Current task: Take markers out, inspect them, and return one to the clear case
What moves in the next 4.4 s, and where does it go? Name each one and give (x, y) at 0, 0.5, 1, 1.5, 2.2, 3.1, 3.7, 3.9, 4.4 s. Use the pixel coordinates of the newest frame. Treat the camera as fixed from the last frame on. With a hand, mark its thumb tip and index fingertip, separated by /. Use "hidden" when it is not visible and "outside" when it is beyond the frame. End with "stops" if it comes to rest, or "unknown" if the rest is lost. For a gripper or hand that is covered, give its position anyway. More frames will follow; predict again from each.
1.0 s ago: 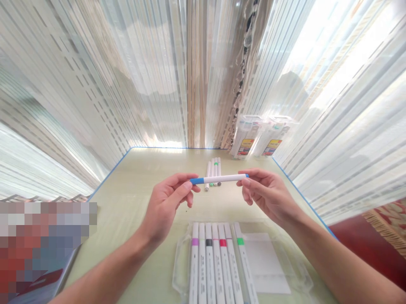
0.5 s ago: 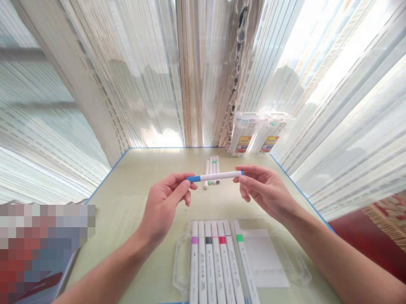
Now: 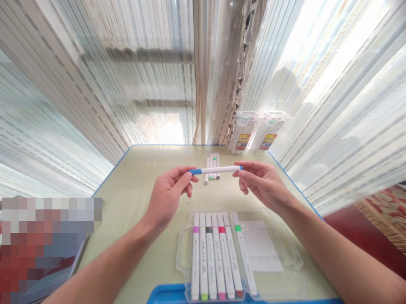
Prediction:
white marker with blue cap: (216, 170) (217, 170) (215, 172) (215, 174) (215, 174) (216, 172) (213, 174) (213, 176) (218, 183)
left hand: (193, 173)/(196, 170) (194, 173)/(198, 171) (193, 173)/(195, 168) (194, 173)/(197, 173) (195, 180)/(197, 173) (195, 171)/(196, 173) (197, 175)/(195, 172) (200, 178)/(198, 173) (210, 198)/(211, 180)
right hand: (239, 173)/(235, 165) (239, 172)/(236, 167) (238, 172)/(234, 170) (236, 174)/(233, 172) (237, 174)/(232, 168) (235, 176)/(231, 171) (234, 176)/(230, 176) (231, 180)/(227, 177) (227, 187)/(224, 181)

